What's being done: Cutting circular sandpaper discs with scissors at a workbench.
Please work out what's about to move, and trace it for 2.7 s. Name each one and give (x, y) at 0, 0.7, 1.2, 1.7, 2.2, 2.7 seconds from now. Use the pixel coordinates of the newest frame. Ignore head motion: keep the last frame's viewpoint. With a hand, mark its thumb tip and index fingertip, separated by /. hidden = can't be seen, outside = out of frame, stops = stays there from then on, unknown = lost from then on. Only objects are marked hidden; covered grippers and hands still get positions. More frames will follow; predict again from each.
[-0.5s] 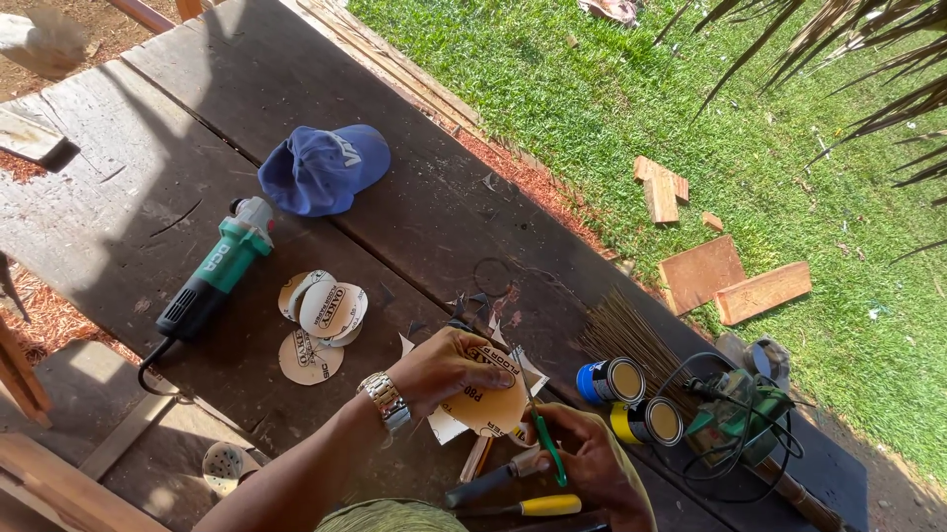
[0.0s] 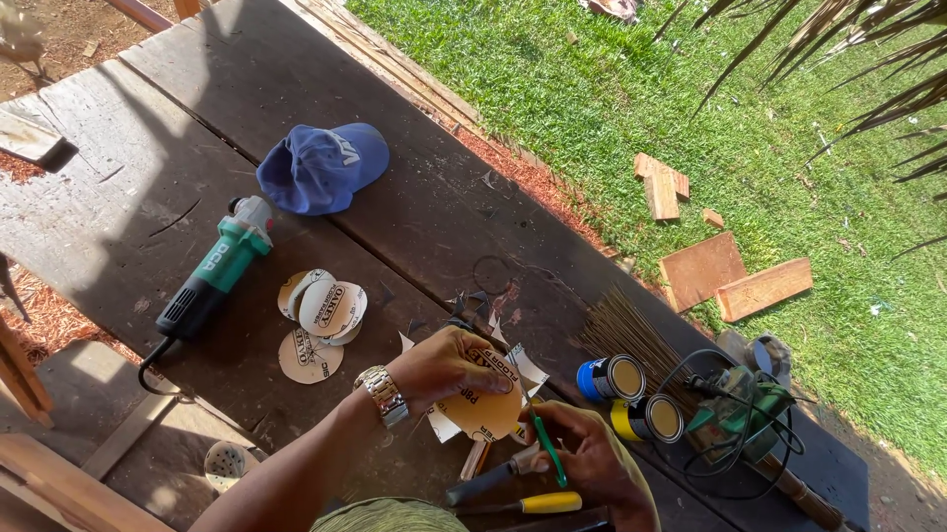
green-handled scissors: (537, 421) (562, 412) (515, 454) (530, 469) (538, 480) (538, 476)
round sandpaper disc: (482, 392) (460, 357) (361, 371) (346, 320) (346, 320) hidden
sandpaper offcut scraps: (444, 424) (444, 424) (444, 424) (444, 424) (499, 406) (545, 257)
left hand: (507, 387)/(508, 379) (435, 364)/(456, 331) (341, 371)/(342, 359) (412, 404)/(410, 388) (438, 395)/(435, 397) (493, 228)/(480, 225)
right hand: (535, 455)/(521, 417) (552, 434)/(545, 405) (504, 472)/(503, 450) (514, 479)/(525, 454) (529, 486)/(532, 466) (528, 481)/(530, 461)

